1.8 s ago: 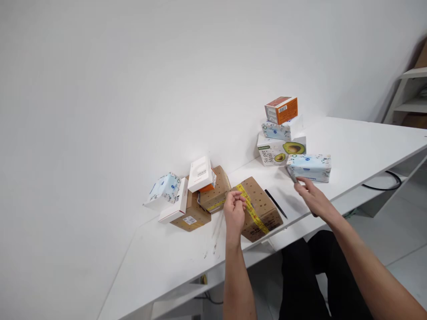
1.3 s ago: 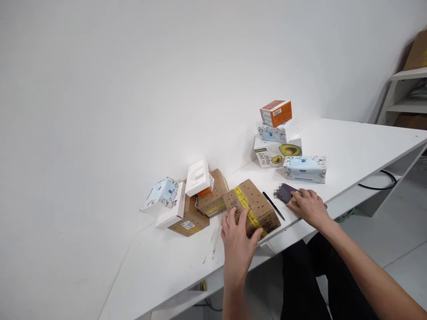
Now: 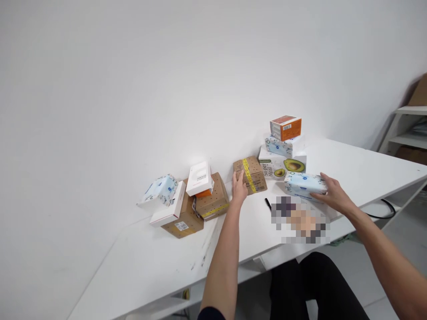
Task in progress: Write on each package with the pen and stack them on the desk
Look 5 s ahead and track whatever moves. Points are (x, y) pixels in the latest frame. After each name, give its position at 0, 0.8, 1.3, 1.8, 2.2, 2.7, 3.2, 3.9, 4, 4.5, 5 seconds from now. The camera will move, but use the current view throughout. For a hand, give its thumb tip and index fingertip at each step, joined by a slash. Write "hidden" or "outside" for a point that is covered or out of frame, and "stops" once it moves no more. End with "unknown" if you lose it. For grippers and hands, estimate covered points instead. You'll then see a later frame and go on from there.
blue and white tissue pack: (306, 185) (251, 159) stops
white power bank box: (199, 178) (199, 179) (224, 210) (237, 231) (236, 235) (254, 244) (259, 237) (253, 246) (252, 245) (251, 249) (255, 250)
left hand: (245, 185)/(243, 171) (201, 190)/(199, 179) (222, 238)/(221, 227) (234, 259)/(227, 244) (228, 267)/(217, 251) (225, 259)/(215, 244) (223, 248)/(215, 232) (224, 244)/(222, 230) (224, 244)/(223, 231) (225, 245)/(213, 227) (241, 251)/(232, 233)
right hand: (311, 190)/(320, 174) (256, 165)/(263, 153) (275, 224)/(272, 219) (275, 221)/(274, 217) (274, 223)/(271, 215) (283, 229)/(276, 213) unknown

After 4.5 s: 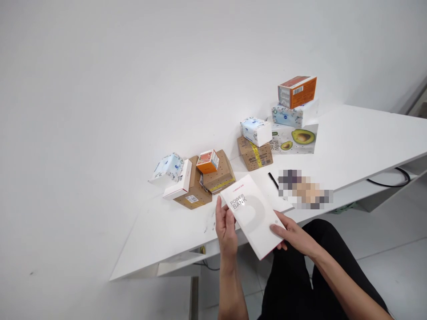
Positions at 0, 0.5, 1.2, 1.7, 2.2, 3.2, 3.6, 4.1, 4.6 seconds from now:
white power bank box: (254, 215) (258, 216) (254, 214) (248, 216) (244, 213) (256, 211) (256, 211) (254, 209) (250, 208)
black pen: (275, 182) (275, 182) (275, 182) (276, 183) (295, 186) (285, 210) (284, 208) (308, 182) (272, 188)
left hand: (229, 212)/(218, 198) (245, 217)/(236, 202) (244, 220)/(245, 210) (239, 220)/(235, 209) (241, 219)/(232, 206) (253, 221)/(248, 210) (252, 221)/(248, 210) (252, 219)/(246, 210) (251, 218)/(245, 208)
right hand: (271, 225)/(262, 211) (277, 220)/(271, 201) (282, 202)/(266, 197) (279, 192)/(278, 189) (287, 189)/(287, 192) (267, 206)/(266, 212) (265, 207)/(266, 213) (287, 184)/(281, 189) (275, 194)/(278, 193)

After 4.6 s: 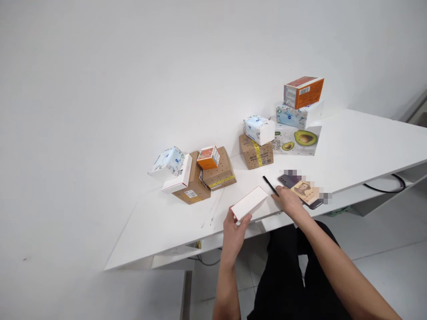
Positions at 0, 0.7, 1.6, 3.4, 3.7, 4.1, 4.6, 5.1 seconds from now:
smartphone in clear case: (302, 189) (302, 190) (271, 243) (258, 234) (275, 220) (305, 184) (304, 188) (304, 188)
white power bank box: (250, 205) (244, 197) hidden hidden hidden (245, 196) (241, 197) (253, 181)
left hand: (250, 215)/(244, 205) (249, 208)/(240, 196) unknown
right hand: (274, 194)/(277, 192) (293, 190)/(300, 180) (280, 213)/(252, 217) (263, 207)/(239, 209) (280, 200)/(258, 198) (298, 188)/(302, 177) (286, 191)/(290, 182) (273, 188)/(272, 187)

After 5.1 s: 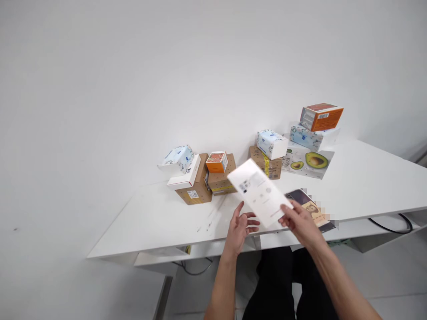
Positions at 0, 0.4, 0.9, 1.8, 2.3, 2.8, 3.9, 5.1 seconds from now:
white power bank box: (260, 193) (275, 131) (277, 134) stops
small orange printed box: (217, 162) (217, 162) (217, 162) (245, 220) (246, 213) (246, 212) (250, 213) (246, 208)
left hand: (246, 214)/(244, 204) (240, 217)/(238, 212) (225, 182)/(211, 172) (248, 232)/(232, 212) (253, 224)/(242, 210) (253, 226)/(240, 210) (256, 227)/(237, 209) (248, 221)/(228, 206)
right hand: (282, 203)/(280, 202) (293, 134)/(289, 139) (275, 181)/(273, 183) (268, 210)/(262, 208) (261, 217)/(259, 204) (248, 227)/(248, 212) (261, 208)/(261, 201) (265, 205)/(258, 200)

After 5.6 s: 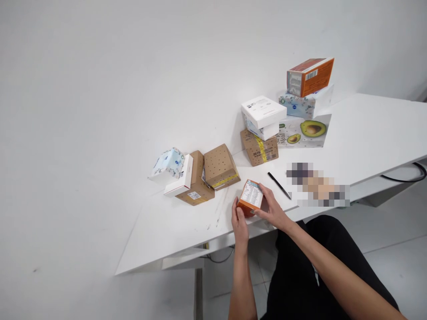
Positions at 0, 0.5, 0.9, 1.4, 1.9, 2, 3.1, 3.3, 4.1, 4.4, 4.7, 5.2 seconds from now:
black pen: (280, 186) (280, 186) (280, 186) (280, 186) (277, 183) (277, 183) (286, 180) (278, 179) (271, 177) (275, 176) (292, 168) (280, 184)
small orange printed box: (250, 198) (257, 198) (259, 194) (247, 192) (249, 194) (250, 194) (258, 200) stops
left hand: (238, 208)/(236, 198) (243, 212)/(241, 199) (260, 208)/(243, 191) (246, 202)/(237, 192) (243, 201)/(236, 193) (245, 202)/(235, 193) (267, 210)/(243, 196) (268, 209)/(245, 196) (267, 209)/(249, 197) stops
right hand: (255, 208)/(259, 183) (264, 193)/(258, 185) (269, 184)/(256, 184) (269, 184)/(256, 191) (274, 188)/(275, 184) (279, 189)/(281, 187) (271, 182)/(268, 181) (263, 182)/(264, 184) (259, 182)/(260, 185) (261, 179)/(263, 183) (277, 173)/(279, 177) (282, 185)/(288, 182)

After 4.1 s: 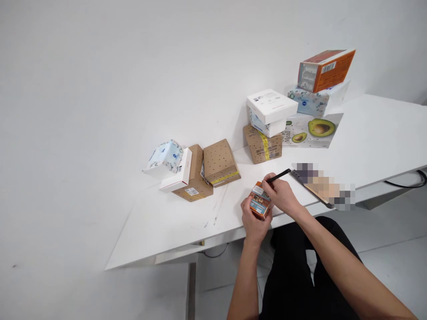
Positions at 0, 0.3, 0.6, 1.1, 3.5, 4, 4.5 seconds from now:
smartphone in clear case: (320, 186) (320, 186) (320, 186) (320, 186) (275, 227) (274, 227) (298, 210)
black pen: (276, 177) (281, 176) (299, 169) (283, 184) (289, 188) stops
right hand: (263, 181)/(264, 185) (266, 179)/(267, 183) (283, 173)/(284, 177) (285, 185)/(292, 182) (277, 207)/(257, 213) (276, 207)/(254, 210) (302, 197)/(281, 194)

